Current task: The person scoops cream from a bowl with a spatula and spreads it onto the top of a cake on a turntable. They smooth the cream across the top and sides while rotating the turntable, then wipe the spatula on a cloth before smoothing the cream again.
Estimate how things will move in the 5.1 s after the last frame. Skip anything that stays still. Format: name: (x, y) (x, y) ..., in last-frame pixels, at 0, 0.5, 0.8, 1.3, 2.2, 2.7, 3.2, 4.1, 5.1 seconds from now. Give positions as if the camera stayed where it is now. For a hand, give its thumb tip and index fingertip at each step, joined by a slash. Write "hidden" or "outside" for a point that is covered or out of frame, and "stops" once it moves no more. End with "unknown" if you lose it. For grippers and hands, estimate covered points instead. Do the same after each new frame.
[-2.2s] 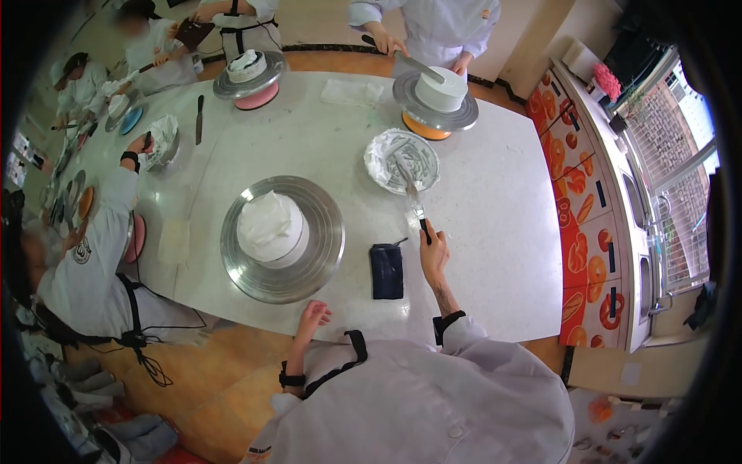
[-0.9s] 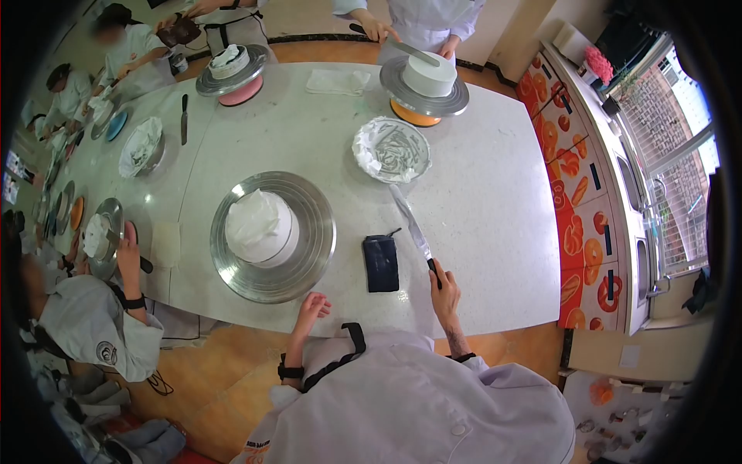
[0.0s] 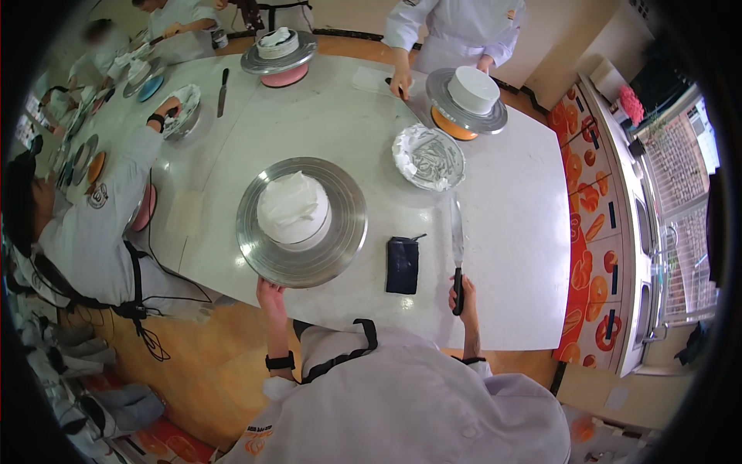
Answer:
metal icing spatula with black handle: (458, 253) (384, 185) (325, 177) (290, 182) (283, 186) (289, 181) (289, 179) (290, 181) (304, 179)
left hand: (267, 275)/(269, 267) (271, 279)/(276, 278) (258, 283)/(263, 274) (262, 284)/(271, 274) (250, 262)/(262, 259) (238, 243)/(246, 246) (244, 249)/(254, 249) stops
right hand: (466, 274)/(453, 278) (438, 210)/(429, 198) (383, 186)/(364, 171) (340, 170)/(318, 165) (324, 177)/(305, 169) (325, 176)/(308, 171) (325, 172)/(304, 168) (325, 179)/(315, 172) (346, 172)/(319, 163)

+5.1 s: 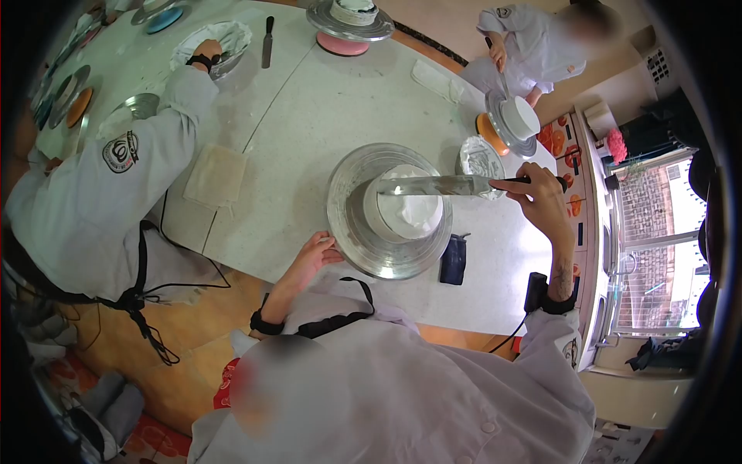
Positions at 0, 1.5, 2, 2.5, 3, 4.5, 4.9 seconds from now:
metal icing spatula with black handle: (466, 184) (458, 161) (470, 156) (471, 162) (482, 150) (470, 181) (464, 190)
left hand: (330, 239)/(337, 236) (321, 232)/(332, 228) (328, 238)/(339, 240) (333, 244)/(345, 244) (325, 238)/(335, 238) (316, 230)/(327, 229) (316, 230)/(327, 230)
right hand: (513, 193)/(498, 180) (491, 152)/(484, 156) (508, 162)/(501, 155) (504, 160)/(496, 166) (515, 157)/(506, 158) (522, 192)/(511, 181) (515, 202)/(503, 190)

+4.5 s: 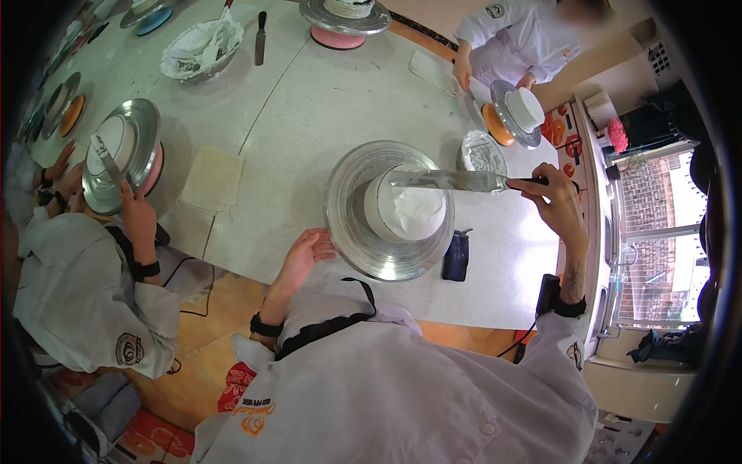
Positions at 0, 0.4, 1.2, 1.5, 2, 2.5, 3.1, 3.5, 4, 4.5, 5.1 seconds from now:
metal icing spatula with black handle: (473, 181) (467, 191) (513, 167) (487, 196) (480, 215) (520, 215) (518, 204) (513, 208) (473, 197) (467, 197) (487, 181)
left hand: (315, 234)/(327, 231) (316, 234)/(327, 232) (329, 246)/(340, 243) (328, 245)/(340, 243) (323, 238)/(333, 237) (318, 232)/(329, 231) stops
right hand: (527, 193)/(515, 182) (519, 204)/(507, 191) (530, 187)/(525, 168) (485, 218)/(491, 206) (469, 250)/(480, 238) (532, 247)/(531, 234) (538, 213)/(535, 221) (535, 231)/(524, 229) (513, 225)/(507, 208) (522, 219)/(511, 205) (533, 201)/(524, 188)

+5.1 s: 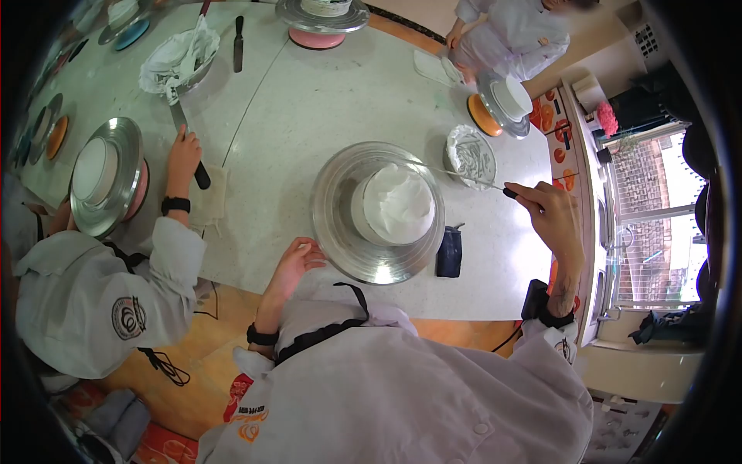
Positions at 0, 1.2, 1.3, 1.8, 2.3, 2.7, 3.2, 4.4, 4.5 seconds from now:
metal icing spatula with black handle: (475, 180) (445, 202) (454, 199) (466, 180) (453, 180) (448, 184) (445, 185) (448, 191) (447, 191)
left hand: (307, 244)/(316, 243) (304, 237)/(314, 235) (304, 237)/(314, 236) (322, 251)/(335, 245) (311, 242)/(324, 234) (326, 247)/(338, 246) stops
right hand: (524, 198)/(514, 185) (505, 218)/(493, 204) (511, 215)/(500, 201) (510, 191)/(504, 191) (506, 194)/(497, 186) (499, 203)/(490, 189) (498, 203)/(489, 191) (501, 208)/(493, 197) (500, 208)/(492, 197)

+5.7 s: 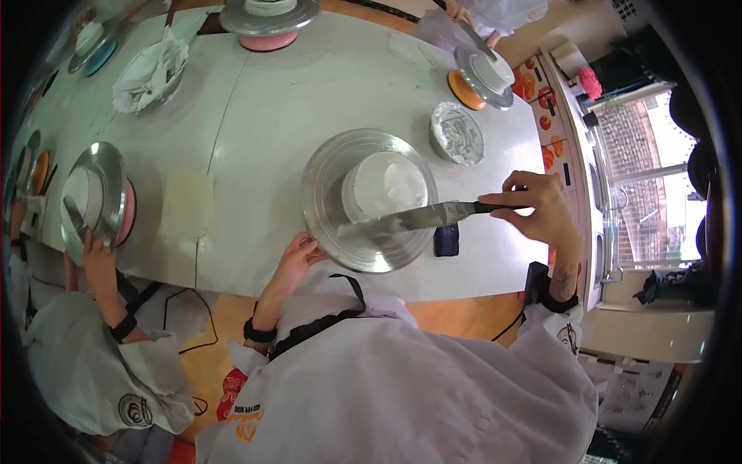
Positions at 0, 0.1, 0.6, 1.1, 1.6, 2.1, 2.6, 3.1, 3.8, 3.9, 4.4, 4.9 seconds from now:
metal icing spatula with black handle: (438, 215) (466, 181) (484, 167) (479, 173) (480, 160) (456, 170) (466, 155) (446, 164) (444, 172) (440, 172) stops
right hand: (502, 206)/(491, 195) (524, 187)/(518, 177) (508, 181)/(503, 182) (500, 190)/(493, 194) (515, 187)/(510, 179) (507, 189)/(501, 175) (515, 175)/(511, 164) (501, 180)/(496, 167) (496, 189)/(490, 177) stops

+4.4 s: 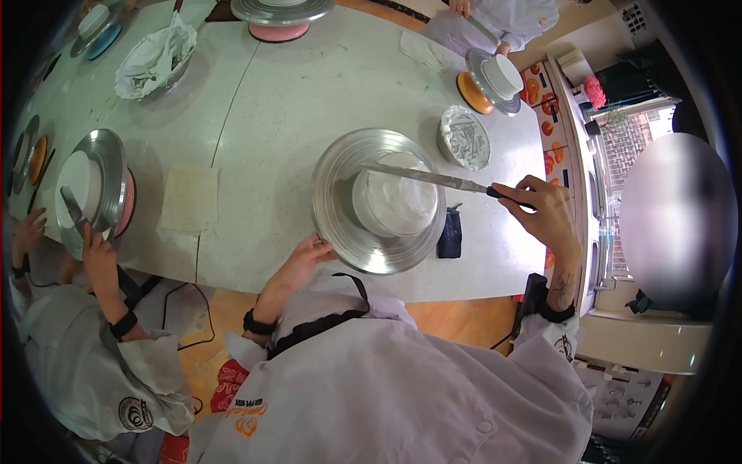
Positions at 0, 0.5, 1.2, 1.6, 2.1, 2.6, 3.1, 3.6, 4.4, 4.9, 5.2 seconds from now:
metal icing spatula with black handle: (454, 182) (454, 181) (450, 183) (450, 184) (451, 189) (452, 191) (452, 190) (451, 193) (452, 199) (453, 203) (455, 212)
left hand: (329, 243)/(336, 235) (327, 239)/(330, 227) (337, 242)/(342, 235) (331, 239)/(336, 233) (320, 230)/(323, 221) (337, 242)/(341, 240) (320, 233)/(325, 227) (333, 241)/(339, 238) (305, 224)/(311, 223) (302, 233)/(308, 231) (305, 234)/(310, 233)
right hand: (506, 200)/(500, 188) (508, 199)/(501, 186) (506, 197)/(499, 183) (507, 197)/(499, 184) (508, 199)/(500, 187) (509, 202)/(500, 190) (510, 201)/(500, 189) (510, 204)/(500, 191) (511, 209)/(502, 196) (512, 212)/(503, 199) (512, 221)/(504, 207)

